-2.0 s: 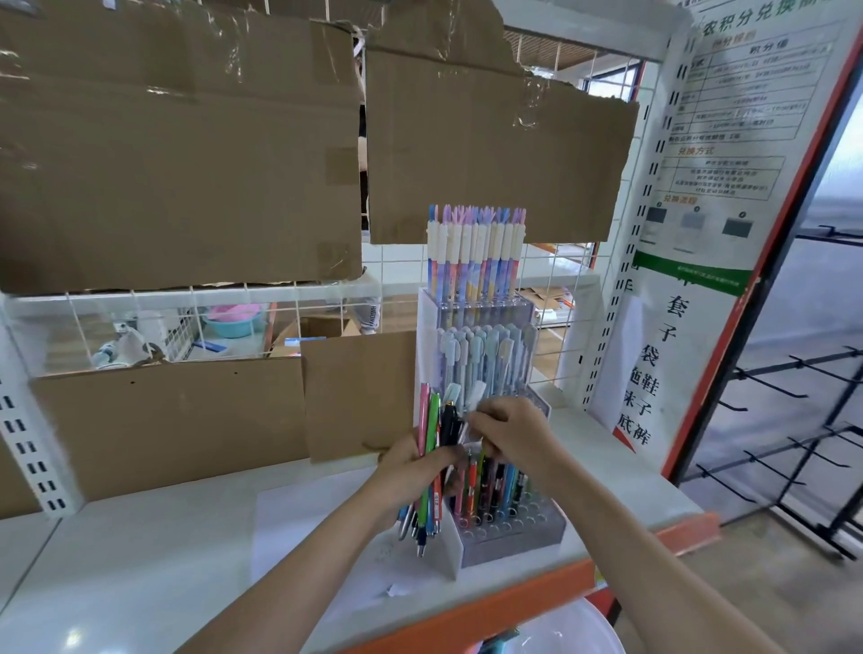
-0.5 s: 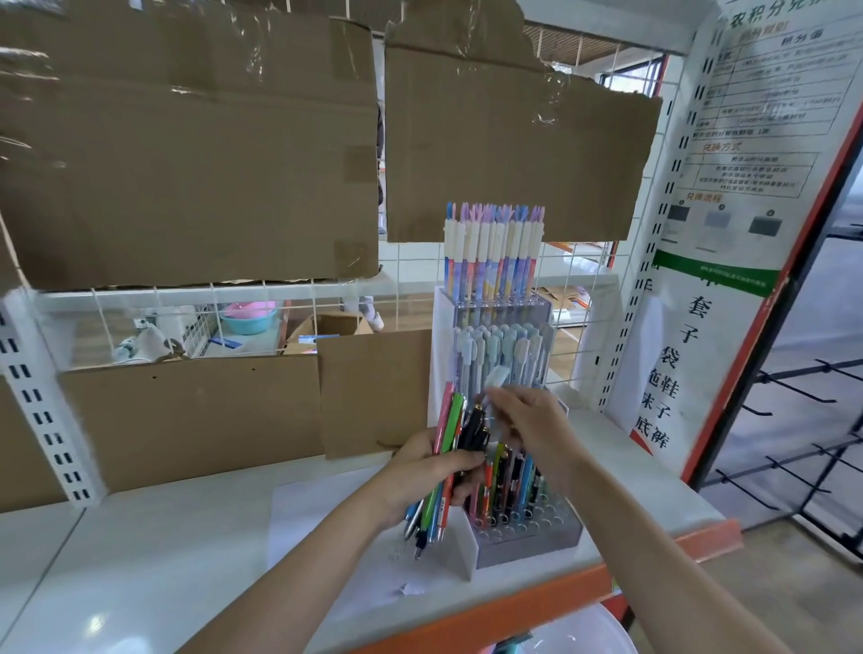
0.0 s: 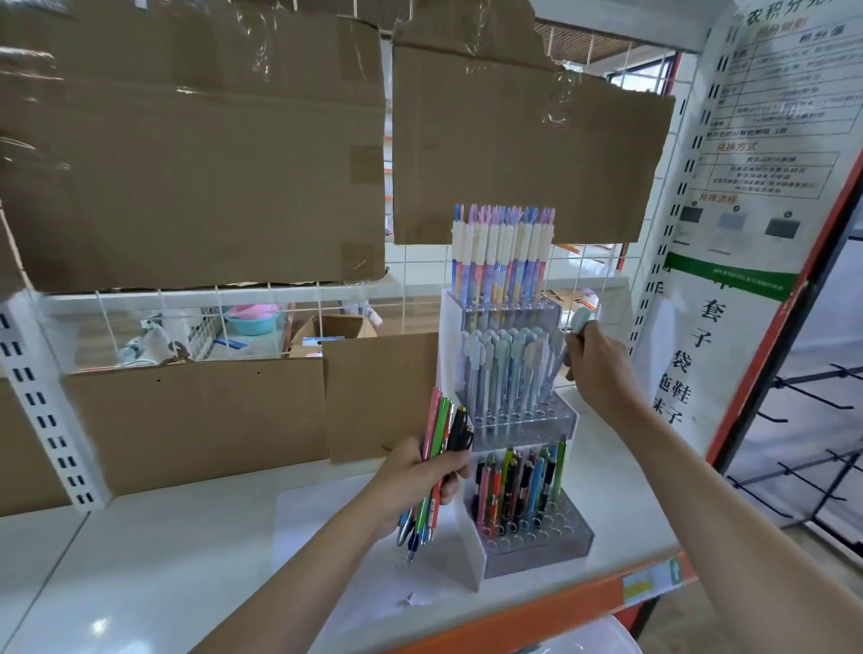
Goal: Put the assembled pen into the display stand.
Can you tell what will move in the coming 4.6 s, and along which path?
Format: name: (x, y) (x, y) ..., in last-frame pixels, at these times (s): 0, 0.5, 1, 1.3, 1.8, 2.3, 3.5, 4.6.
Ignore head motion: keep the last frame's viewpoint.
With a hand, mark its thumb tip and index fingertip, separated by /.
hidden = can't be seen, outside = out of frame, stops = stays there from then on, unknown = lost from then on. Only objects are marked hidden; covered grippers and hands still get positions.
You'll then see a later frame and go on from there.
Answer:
bunch of assorted pens: (431, 469) (430, 474) (447, 506) (434, 519) (436, 517) (426, 521) (457, 562) (426, 532)
translucent pale blue pen: (568, 345) (553, 363) stops
black pen with metal trim: hidden hidden (465, 479) (494, 478) (566, 463) (559, 471) (557, 486) hidden
black pen with metal trim: hidden hidden hidden hidden hidden hidden (477, 531) (568, 484)
green pen: (434, 452) (431, 458) (447, 489) (436, 502) (436, 521) (423, 529) (457, 547) (418, 540)
pink pen: (429, 432) (424, 437) (440, 469) (425, 499) (426, 524) (415, 532) (447, 542) (409, 543)
left hand: (469, 455)/(465, 471) (463, 460)/(460, 479) (479, 501)/(483, 498) (462, 506)/(465, 508) (454, 512)/(450, 501) (445, 526)/(444, 533) (484, 552)/(488, 563) (452, 539)/(449, 552)
right hand: (569, 333)/(572, 349) (559, 371)/(554, 384) (471, 476)/(473, 492) (513, 453)/(516, 460) (569, 444)/(575, 445) (559, 480)/(566, 483) (468, 525)/(491, 557) (573, 489)/(571, 485)

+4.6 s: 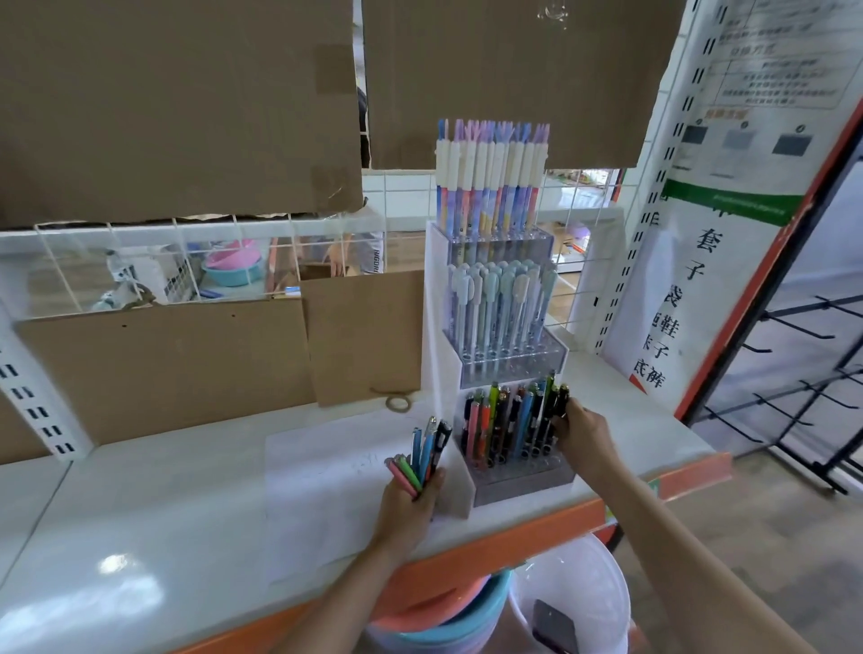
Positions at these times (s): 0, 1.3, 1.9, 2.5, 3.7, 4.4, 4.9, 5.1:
black pen: (437, 449) (489, 409) (488, 431) (485, 429) (481, 431) (473, 435) (490, 438) (480, 440)
right hand: (561, 422)/(560, 418) (481, 406)/(493, 419) (478, 435)/(485, 454) (479, 436)/(488, 452) (476, 430)/(481, 441) (472, 438)/(477, 456) (485, 438)/(492, 453) (475, 444)/(484, 458)

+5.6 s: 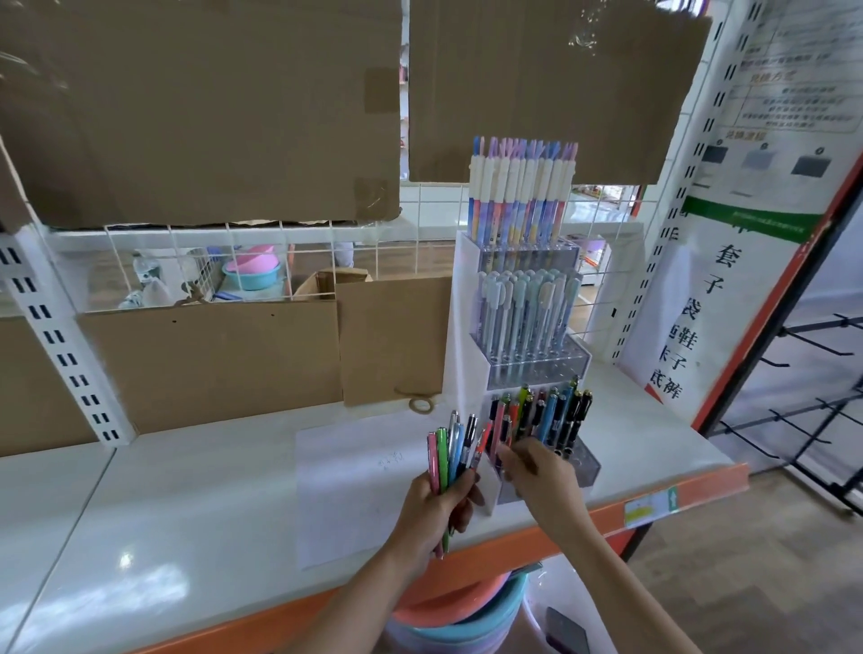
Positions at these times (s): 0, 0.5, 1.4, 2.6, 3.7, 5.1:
bunch of assorted pens: (450, 469) (433, 465) (444, 473) (442, 466) (455, 463) (459, 457)
orange-red pen: (481, 445) (527, 430) (513, 436) stops
glossy black pen: (467, 442) (446, 441) (465, 444) (531, 434) stops
silver pen: hidden hidden (454, 443) (459, 439) (544, 430) (543, 434)
blue pen: hidden hidden hidden hidden (473, 437) (559, 423)
green pen: (442, 463) (433, 457) (438, 463) (441, 458) (463, 453) (468, 448)
pink pen: (433, 464) (423, 463) (428, 469) (431, 464) (449, 460) (454, 463)
left hand: (472, 472)/(478, 490) (453, 462)/(450, 484) (461, 474)/(469, 485) (462, 464)/(462, 483) (474, 467)/(467, 481) (468, 464)/(473, 482)
right hand: (495, 449)/(503, 467) (521, 421)/(532, 435) (511, 442)/(519, 454) (529, 436)/(541, 446) (539, 435)/(550, 446) (560, 412)/(567, 417)

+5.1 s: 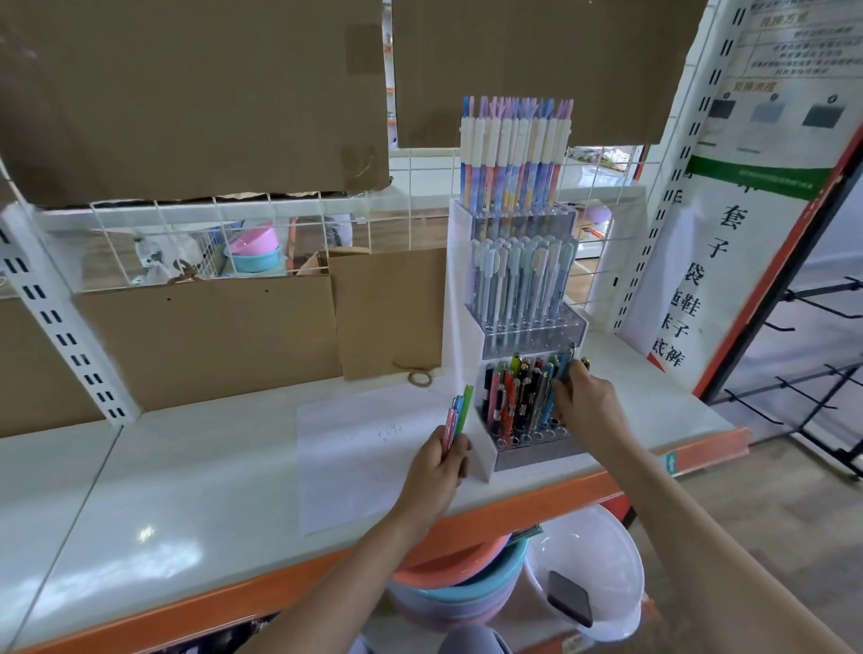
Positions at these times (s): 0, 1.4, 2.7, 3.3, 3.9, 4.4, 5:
green pen: (462, 417) (583, 387) (561, 398) stops
light blue pen: (454, 421) (466, 424) (541, 441) (575, 396) stops
pink pen: (449, 432) (454, 436) (500, 448) (464, 439) (472, 444) (584, 417) (593, 383)
left hand: (463, 432)/(468, 450) (470, 434)/(481, 451) (516, 451)/(524, 466) (474, 435)/(472, 461) (471, 445)/(487, 460) (504, 461)/(506, 478) (506, 438)/(509, 433)
right hand: (556, 380)/(563, 385) (585, 380)/(586, 393) (530, 438)/(531, 460) (574, 401)/(578, 410) (550, 422)/(549, 436) (600, 392)/(596, 410) (593, 368)/(598, 375)

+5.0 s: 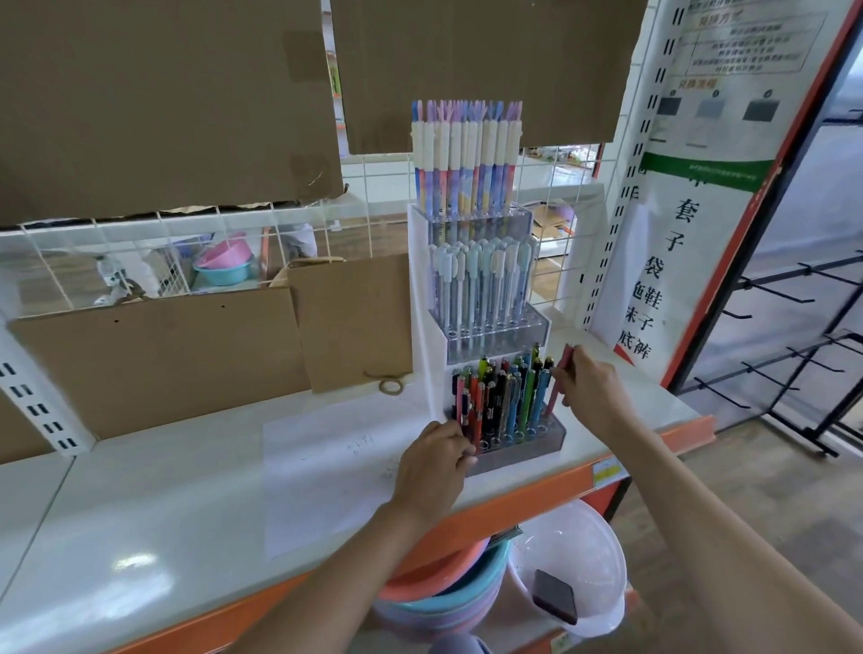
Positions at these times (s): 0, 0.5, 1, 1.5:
left hand: (475, 443)/(478, 438) (472, 447)/(473, 446) (473, 453)/(475, 444) (465, 464)/(467, 457)
right hand: (558, 366)/(562, 373) (552, 392)/(556, 400) (555, 403)/(553, 412) (549, 427)/(555, 409)

